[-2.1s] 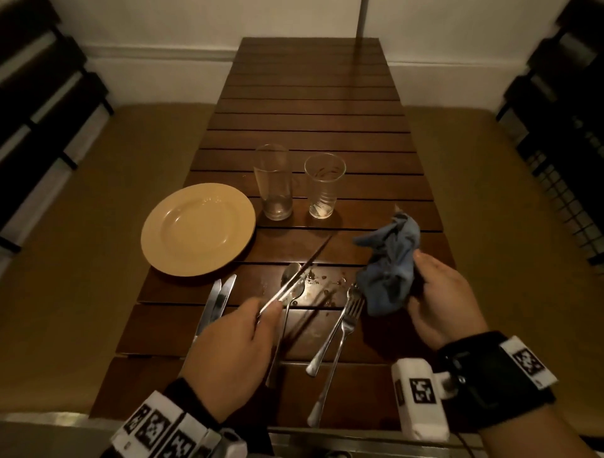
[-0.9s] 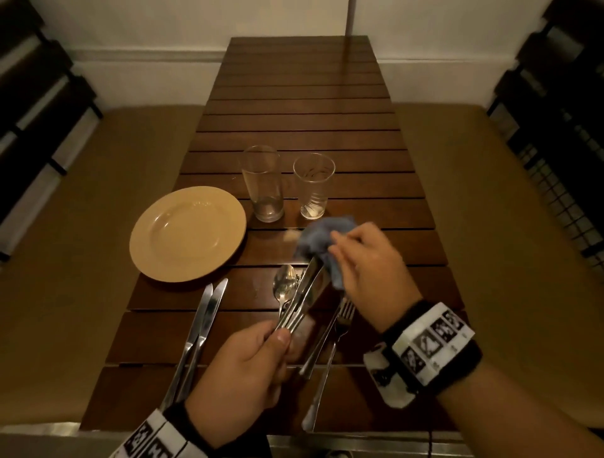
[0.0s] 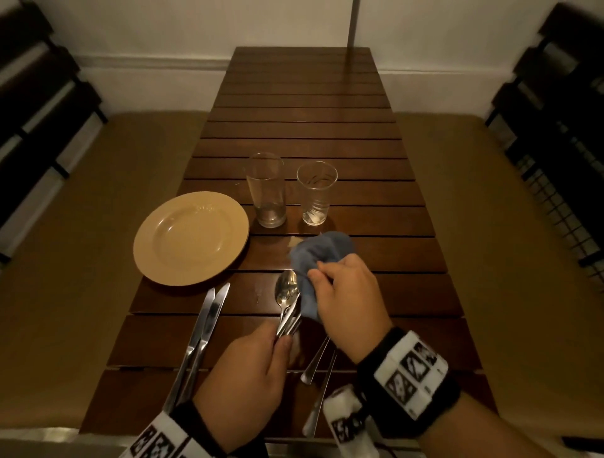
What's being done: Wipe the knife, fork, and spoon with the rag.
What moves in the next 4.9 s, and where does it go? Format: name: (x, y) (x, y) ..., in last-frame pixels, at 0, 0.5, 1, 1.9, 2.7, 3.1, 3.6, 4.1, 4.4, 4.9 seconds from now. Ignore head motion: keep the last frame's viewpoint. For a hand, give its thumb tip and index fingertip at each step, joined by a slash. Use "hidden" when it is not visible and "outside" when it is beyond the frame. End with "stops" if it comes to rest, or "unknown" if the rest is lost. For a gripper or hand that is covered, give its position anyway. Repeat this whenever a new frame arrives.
blue rag: (316, 257) (360, 256) (316, 271) (334, 264) (319, 269) (387, 234) (298, 286) (294, 269) (323, 253) (337, 307)
pair of table knives: (288, 321) (272, 299) (300, 308) (305, 315) (288, 313) (281, 316) (292, 331) (273, 344) (178, 361) (162, 367)
left hand: (294, 336)/(292, 359) (275, 319)/(278, 313) (303, 355)/(301, 328) (307, 328)/(299, 364) (299, 325)/(295, 357) (280, 336)/(286, 365) (291, 342)/(293, 374) (269, 356)/(273, 386) (168, 393)/(165, 423) (163, 381)/(161, 378)
right hand: (312, 267)/(313, 281) (380, 237)/(362, 238) (327, 271)/(316, 262) (338, 250)/(326, 247) (314, 261)/(308, 254) (402, 213)/(394, 211) (316, 273)/(306, 266) (310, 263)/(301, 253) (346, 259)/(339, 249) (351, 310)/(342, 300)

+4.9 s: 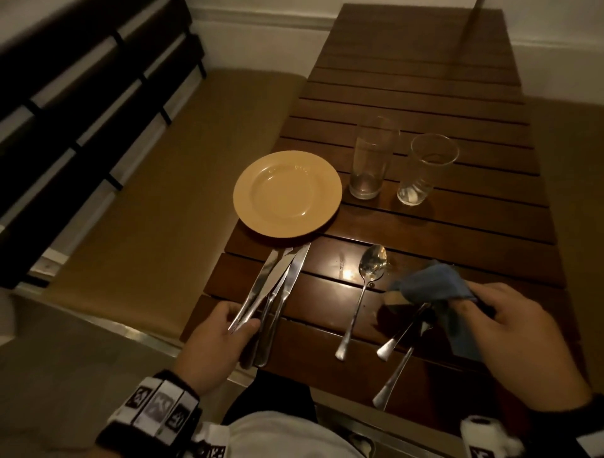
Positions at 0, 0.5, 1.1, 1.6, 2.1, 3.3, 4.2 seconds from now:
blue rag: (439, 293) (434, 300) (446, 305) (477, 316) (518, 329) (513, 307) (440, 254)
pair of table knives: (253, 304) (256, 304) (268, 299) (303, 301) (296, 303) (300, 288) (300, 288)
metal spoon: (361, 297) (361, 297) (361, 297) (361, 297) (361, 297) (360, 283) (408, 295)
left hand: (254, 317)/(250, 313) (259, 314)/(248, 318) (294, 320)/(258, 296) (315, 335)/(292, 314) (312, 329)/(284, 315) (365, 308)/(367, 314) (385, 302)/(394, 338)
right hand: (457, 300)/(446, 286) (451, 310)/(440, 298) (464, 316)/(454, 300) (493, 329)/(481, 310) (535, 342)/(525, 319) (540, 317)/(549, 279) (459, 256)/(455, 249)

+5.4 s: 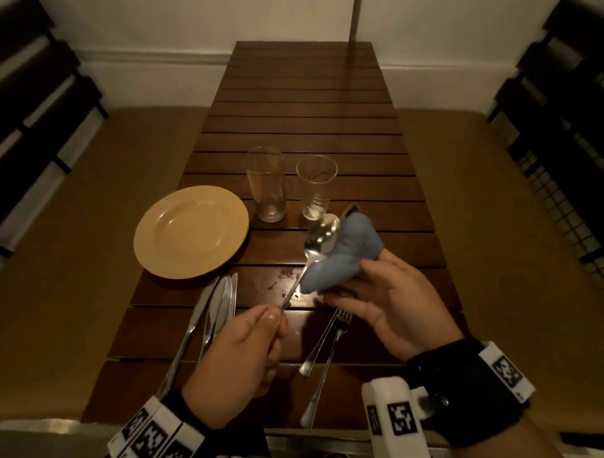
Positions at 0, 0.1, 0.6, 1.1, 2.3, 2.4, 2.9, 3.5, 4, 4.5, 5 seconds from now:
blue rag: (347, 250) (338, 247) (331, 269) (334, 274) (324, 265) (327, 262) (324, 253) (324, 267) (341, 262) (308, 285) (309, 276)
metal spoon: (299, 280) (293, 296) (305, 320) (303, 314) (302, 320) (298, 311) (295, 308) (293, 316) (276, 312) (287, 325) (280, 318)
left hand: (276, 309)/(287, 339) (277, 313)/(287, 343) (285, 337)/(289, 370) (281, 338)/(287, 365) (279, 348)/(283, 385) (274, 345)/(280, 384) (278, 344)/(277, 377) (269, 354)/(283, 377) (262, 340)/(271, 355) (279, 351)/(287, 372) (272, 344)/(278, 365)
right hand: (364, 262)/(348, 241) (351, 270)/(342, 239) (333, 261)/(337, 239) (341, 271)/(348, 270) (329, 265)/(325, 236) (336, 257)/(332, 229) (328, 248)/(323, 223) (331, 265)/(327, 241) (357, 251)/(360, 218) (307, 281)/(312, 271) (311, 274)/(316, 263)

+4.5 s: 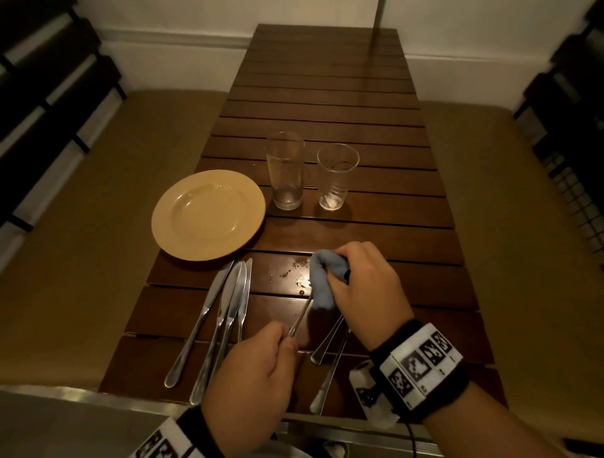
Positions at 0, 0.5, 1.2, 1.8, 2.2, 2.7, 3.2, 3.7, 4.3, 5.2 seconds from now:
blue rag: (326, 274) (326, 265) (460, 303) (468, 326) (474, 347) (489, 352) (429, 314) (403, 278) (372, 278) (396, 257)
metal spoon: (304, 312) (294, 305) (288, 321) (300, 316) stops
pair of metal forks: (332, 346) (332, 346) (332, 346) (363, 328) (377, 323) (379, 318) (394, 309) (404, 273) (407, 281) (390, 303)
left hand: (296, 337)/(303, 358) (288, 329)/(293, 351) (289, 361)/(287, 343) (359, 360)/(337, 334) (356, 350)/(345, 353) (352, 332)/(340, 327) (362, 317)/(366, 333) (365, 289)/(368, 313) (371, 313)/(371, 350) (357, 315)/(356, 356)
right hand: (324, 269)/(330, 260) (328, 263)/(334, 252) (493, 288)/(477, 274) (549, 352)/(497, 324) (526, 342)/(481, 318) (545, 346)/(498, 326) (456, 316)/(457, 287) (433, 274)/(413, 260) (381, 264)/(372, 257) (410, 247)/(409, 240)

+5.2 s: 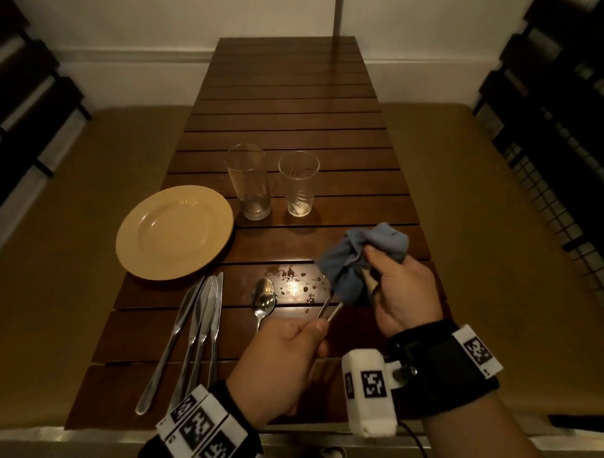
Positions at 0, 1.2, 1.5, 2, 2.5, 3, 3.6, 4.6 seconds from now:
blue rag: (359, 258) (328, 256) (333, 247) (379, 253) (381, 296) (367, 263) (299, 281) (335, 249)
pair of metal forks: (329, 307) (311, 304) (313, 300) (295, 287) (287, 288) (310, 294) (300, 319) (294, 309)
left hand: (321, 319)/(323, 361) (303, 321)/(311, 354) (304, 318)/(310, 347) (279, 298)/(294, 316) (283, 311)/(293, 319) (288, 314)/(300, 327) (288, 331)/(302, 353) (280, 332)/(273, 368)
right hand: (370, 247)/(370, 241) (339, 278)/(334, 251) (335, 285)/(328, 258) (401, 247)/(400, 242) (390, 271)/(392, 269) (373, 246)/(374, 237) (317, 310)/(305, 292) (341, 254)/(336, 233)

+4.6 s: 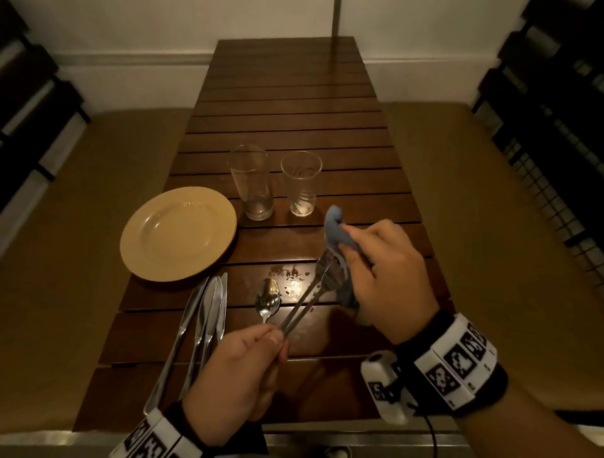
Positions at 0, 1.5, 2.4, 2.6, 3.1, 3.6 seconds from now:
blue rag: (340, 247) (312, 286) (364, 262) (397, 287) (430, 336) (428, 338)
pair of metal forks: (301, 308) (305, 316) (305, 327) (296, 338) (314, 339) (315, 327)
left hand: (287, 330)/(282, 366) (300, 331)/(298, 348) (293, 346)/(295, 365) (286, 358)/(293, 374) (314, 356)/(309, 361) (319, 345)/(308, 348)
right hand: (346, 253)/(341, 232) (322, 303)/(314, 288) (368, 261)/(364, 255) (403, 269)/(397, 260) (438, 312)/(434, 297) (438, 321)/(434, 305)

